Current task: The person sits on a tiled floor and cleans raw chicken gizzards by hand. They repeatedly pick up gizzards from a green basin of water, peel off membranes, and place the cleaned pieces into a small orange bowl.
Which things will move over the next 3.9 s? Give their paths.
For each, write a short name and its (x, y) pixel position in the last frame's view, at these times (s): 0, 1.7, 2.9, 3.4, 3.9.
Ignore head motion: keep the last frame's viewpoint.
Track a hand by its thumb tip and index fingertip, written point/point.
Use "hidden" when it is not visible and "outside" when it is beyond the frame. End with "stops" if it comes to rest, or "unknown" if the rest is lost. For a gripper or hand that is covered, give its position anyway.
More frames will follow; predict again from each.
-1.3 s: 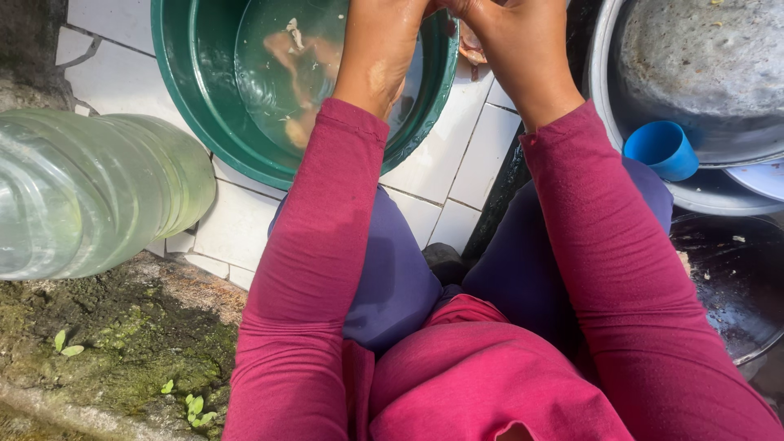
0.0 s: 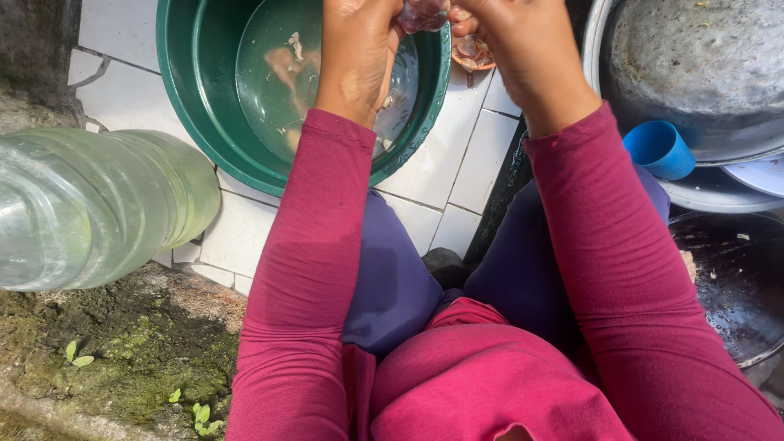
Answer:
raw chicken gizzard: (423, 13) (424, 31) (366, 9) (439, 20) (449, 41)
left hand: outside (413, 6)/(417, 6) outside (428, 7)/(429, 16) (442, 27)/(442, 19)
right hand: outside (434, 5)/outside unknown

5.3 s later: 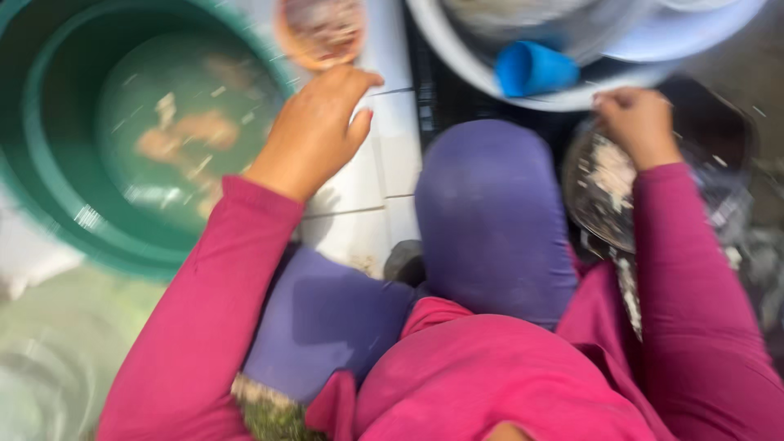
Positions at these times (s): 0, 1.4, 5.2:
raw chicken gizzard: hidden (243, 165) (205, 109)
left hand: (366, 116)/(374, 83) (248, 166)/(241, 151) (167, 90)/(181, 90)
right hand: (594, 104)/(592, 99) (262, 144)/(260, 139) unknown

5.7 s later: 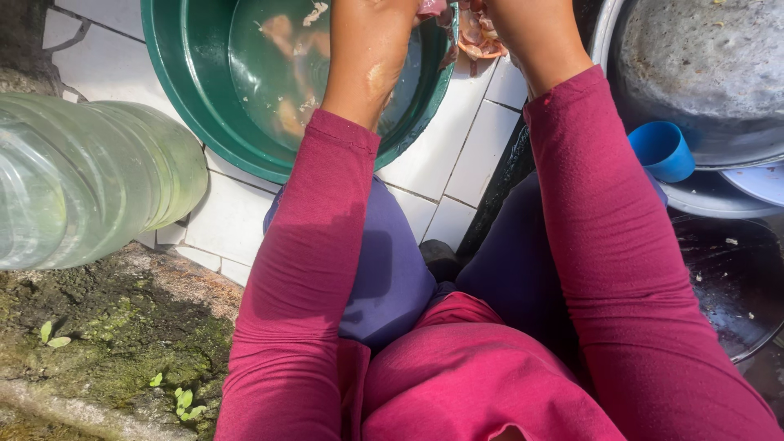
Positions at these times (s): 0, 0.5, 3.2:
raw chicken gizzard: (434, 10) outside outside

